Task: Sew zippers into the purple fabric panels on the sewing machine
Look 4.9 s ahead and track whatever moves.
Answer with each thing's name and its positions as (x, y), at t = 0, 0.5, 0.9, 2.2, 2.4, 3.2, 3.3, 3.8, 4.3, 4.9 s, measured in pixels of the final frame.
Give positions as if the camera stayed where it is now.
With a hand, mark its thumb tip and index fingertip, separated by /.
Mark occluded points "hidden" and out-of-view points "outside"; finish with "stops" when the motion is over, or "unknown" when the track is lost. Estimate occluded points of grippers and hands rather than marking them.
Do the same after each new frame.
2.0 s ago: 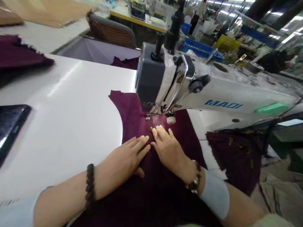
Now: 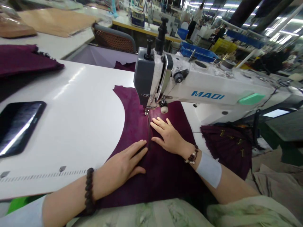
purple fabric panel with zipper: (150, 146) (151, 146) (150, 143) (150, 135) (150, 134) (150, 126) (149, 126) (151, 125) (150, 124) (150, 119)
left hand: (145, 170)/(148, 150) (145, 172)/(150, 154) (145, 165)/(149, 148) (141, 150)/(148, 134) (142, 149)/(148, 133) (143, 137)/(147, 124) (143, 134)/(147, 123) (147, 139)/(148, 122) (147, 138)/(149, 122) (147, 132)/(148, 118)
right hand: (152, 138)/(150, 124) (152, 137)/(149, 125) (153, 134)/(149, 123) (153, 129)/(148, 121) (152, 128)/(147, 120) (151, 119)/(147, 115) (151, 119)/(148, 117) (151, 118)/(149, 117) (151, 118)/(150, 120) (152, 115)/(149, 117)

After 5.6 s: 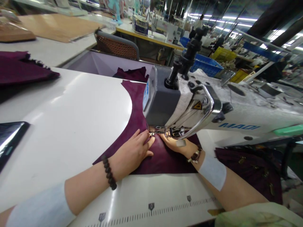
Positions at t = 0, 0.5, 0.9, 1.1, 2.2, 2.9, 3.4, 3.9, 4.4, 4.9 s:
purple fabric panel with zipper: (158, 139) (158, 139) (159, 149) (160, 153) (158, 159) stops
left hand: (154, 154)/(155, 138) (154, 152)/(155, 137) (148, 145)/(151, 140) (155, 153)/(154, 143) (149, 179)/(154, 142) (153, 174)/(152, 138) (153, 173)/(152, 137) (154, 166)/(150, 135) (155, 166)/(151, 137) (153, 163)/(149, 134)
right hand: (164, 134)/(158, 136) (162, 134)/(157, 137) (164, 144)/(163, 138) (158, 173)/(159, 153) (158, 151)/(156, 135) (159, 151)/(156, 136) (159, 150)/(155, 135) (159, 146)/(156, 134) (158, 148)/(155, 135) (199, 138)/(200, 133)

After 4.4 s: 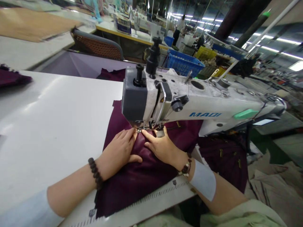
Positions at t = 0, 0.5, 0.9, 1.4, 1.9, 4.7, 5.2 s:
purple fabric panel with zipper: (146, 153) (145, 152) (146, 151) (123, 134) hidden hidden hidden
beige fabric piece: hidden hidden hidden hidden hidden outside (262, 216)
left hand: (143, 160)/(138, 134) (141, 158)/(136, 131) (140, 156)/(135, 130) (118, 135)/(118, 112) (113, 126)/(120, 119) unknown
right hand: (145, 144)/(142, 132) (182, 130)/(183, 126) (182, 131)/(181, 127) (176, 124)/(173, 119) (172, 128)/(168, 128) outside outside

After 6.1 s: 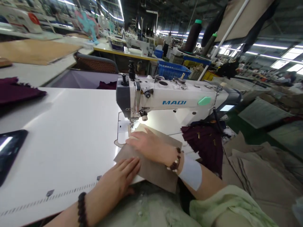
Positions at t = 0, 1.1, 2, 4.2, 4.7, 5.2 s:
beige fabric piece: (152, 159) (140, 149) (155, 153) (150, 146) (150, 147) (150, 148)
left hand: (133, 185)/(141, 168) (113, 164)/(110, 172) (132, 139)/(138, 135) (134, 158)/(137, 146) unknown
right hand: (135, 147)/(130, 144) (156, 157)/(158, 161) (140, 151)/(135, 141) (142, 174)/(133, 170) unknown

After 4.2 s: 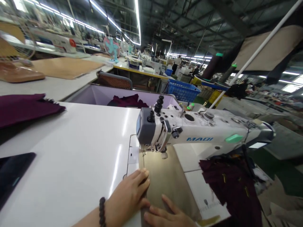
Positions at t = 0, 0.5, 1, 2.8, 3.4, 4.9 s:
beige fabric piece: (166, 186) (167, 189) (168, 192) (165, 185) (167, 186) (173, 209)
purple zipper with brass pull: hidden hidden hidden (225, 182) (149, 189) (156, 217)

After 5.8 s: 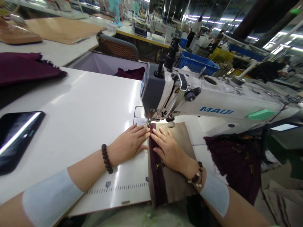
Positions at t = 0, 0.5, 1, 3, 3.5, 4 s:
beige fabric piece: (173, 161) (171, 159) (172, 161) (171, 144) (171, 145) (173, 157)
purple zipper with brass pull: (158, 163) (156, 160) (156, 162) (152, 153) (152, 153) (154, 163)
left hand: (148, 146)/(151, 134) (147, 146)/(151, 134) (161, 209)/(165, 200) outside outside unknown

